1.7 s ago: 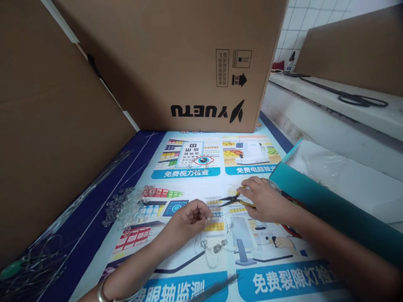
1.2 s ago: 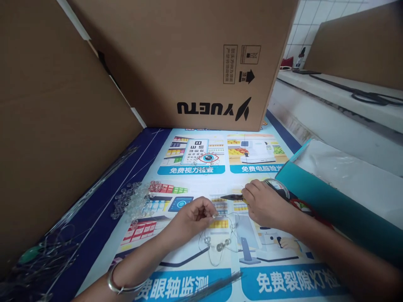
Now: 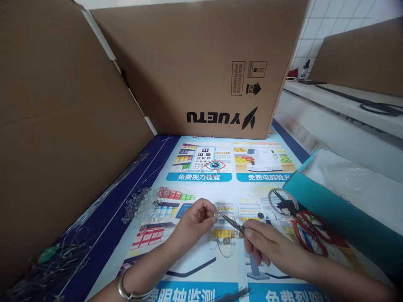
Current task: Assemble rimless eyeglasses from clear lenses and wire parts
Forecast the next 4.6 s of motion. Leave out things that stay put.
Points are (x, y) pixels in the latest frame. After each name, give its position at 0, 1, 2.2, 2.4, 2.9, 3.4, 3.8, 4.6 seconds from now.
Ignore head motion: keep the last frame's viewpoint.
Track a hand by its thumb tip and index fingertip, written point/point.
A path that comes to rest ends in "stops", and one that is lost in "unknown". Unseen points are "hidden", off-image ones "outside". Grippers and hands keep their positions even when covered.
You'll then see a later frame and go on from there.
wire frame with clear pieces: (223, 236) (222, 235) (223, 235) (223, 235) (221, 235) (220, 234) (220, 232) (219, 225)
left hand: (217, 217)/(216, 213) (218, 219)/(216, 215) (218, 218)/(214, 217) (216, 217)/(214, 220) (214, 215)/(212, 222) (215, 216)/(214, 218) (218, 220)/(214, 216) (213, 213)/(209, 210)
right hand: (246, 231)/(248, 249) (246, 226)/(249, 245) (244, 228)/(245, 240) (244, 232)/(243, 239) (243, 237)/(241, 240) (245, 236)/(241, 232) stops

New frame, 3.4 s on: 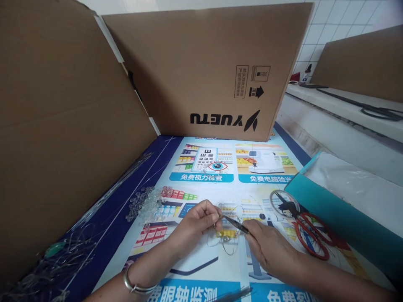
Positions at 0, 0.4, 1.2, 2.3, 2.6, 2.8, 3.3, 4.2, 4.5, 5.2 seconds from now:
yellow-handled needle-nose pliers: (242, 227) (242, 227) (242, 227) (245, 223) (245, 224) (246, 222) stops
wire frame with clear pieces: (223, 233) (223, 232) (222, 224) (232, 246) stops
left hand: (218, 215)/(217, 218) (221, 219)/(217, 216) (217, 213)/(212, 210) (221, 222)/(224, 224) (218, 222)/(222, 222) (216, 221)/(220, 223) (217, 229)/(227, 230) (221, 228)/(230, 229) (222, 229)/(236, 227) (222, 230)/(229, 231)
right hand: (247, 236)/(243, 232) (248, 233)/(243, 231) (249, 236)/(243, 232) (244, 229)/(241, 229) stops

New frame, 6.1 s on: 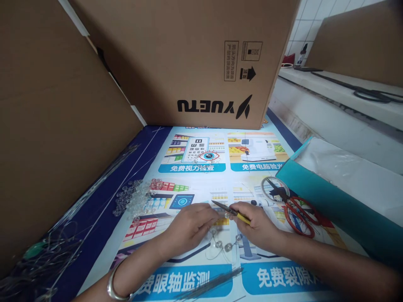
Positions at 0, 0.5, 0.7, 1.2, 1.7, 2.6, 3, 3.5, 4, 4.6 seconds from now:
yellow-handled needle-nose pliers: (232, 212) (232, 211) (232, 210) (232, 206) (231, 206) (230, 209) (227, 211) (240, 204) (240, 227) (232, 223)
wire frame with clear pieces: (226, 237) (226, 236) (225, 233) (225, 229) (225, 229) (223, 230) (222, 231) (221, 224) (216, 223) (213, 222)
left hand: (213, 222)/(220, 221) (213, 214)/(213, 221) (213, 211)/(211, 220) (212, 205)/(211, 213) (216, 208)/(211, 212) (215, 207)/(211, 208) (216, 207)/(212, 207) (212, 205)/(209, 207) (208, 201)/(205, 203) (207, 203)/(205, 203)
right hand: (237, 218)/(228, 215) (238, 218)/(228, 213) (240, 218)/(229, 211) (239, 215)/(229, 206) (238, 215)/(228, 206) (235, 216)/(227, 206) (236, 216)/(221, 206) (241, 216)/(235, 202) (244, 235)/(240, 241) (234, 227)/(239, 245)

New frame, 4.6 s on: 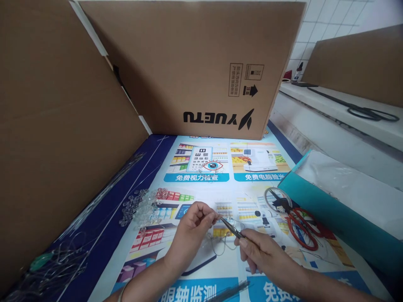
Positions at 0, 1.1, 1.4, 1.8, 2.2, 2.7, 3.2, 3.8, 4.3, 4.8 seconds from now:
left hand: (214, 214)/(212, 215) (218, 216)/(215, 216) (221, 220)/(217, 219) (218, 220)/(218, 217) (219, 220)/(223, 220) (218, 215)/(218, 223) (216, 216)/(215, 220) (218, 216)/(213, 218) (217, 217)/(215, 220) (219, 220)/(215, 221)
right hand: (241, 239)/(246, 257) (241, 241)/(242, 251) (241, 242)/(242, 251) (242, 242)/(242, 251) (241, 243)/(241, 249) (241, 244)/(243, 252) (241, 242)/(243, 253) (240, 240)/(245, 260) stops

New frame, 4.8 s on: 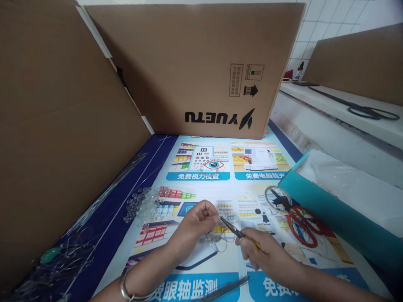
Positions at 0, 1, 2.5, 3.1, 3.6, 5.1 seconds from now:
yellow-handled needle-nose pliers: (239, 234) (239, 235) (245, 221) (242, 216) (245, 218) (242, 222)
right hand: (241, 238)/(247, 256) (241, 237)/(240, 251) (248, 231)/(243, 218) (246, 224)/(241, 212) (249, 227)/(244, 214) (246, 231)/(240, 218)

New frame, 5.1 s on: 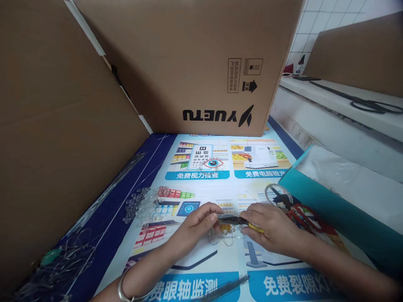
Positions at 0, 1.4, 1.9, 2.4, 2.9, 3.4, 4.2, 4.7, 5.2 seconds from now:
wire frame with clear pieces: (221, 230) (218, 220) (218, 224) (219, 227) (216, 231) (214, 229) (216, 231) (222, 231) (223, 233)
left hand: (217, 215)/(222, 214) (212, 213)/(215, 213) (214, 218)/(219, 220) (215, 221)/(220, 225) (216, 217)/(219, 209) (213, 212)/(219, 211) (215, 212)/(219, 214) (213, 213)/(218, 216) (213, 215)/(218, 220)

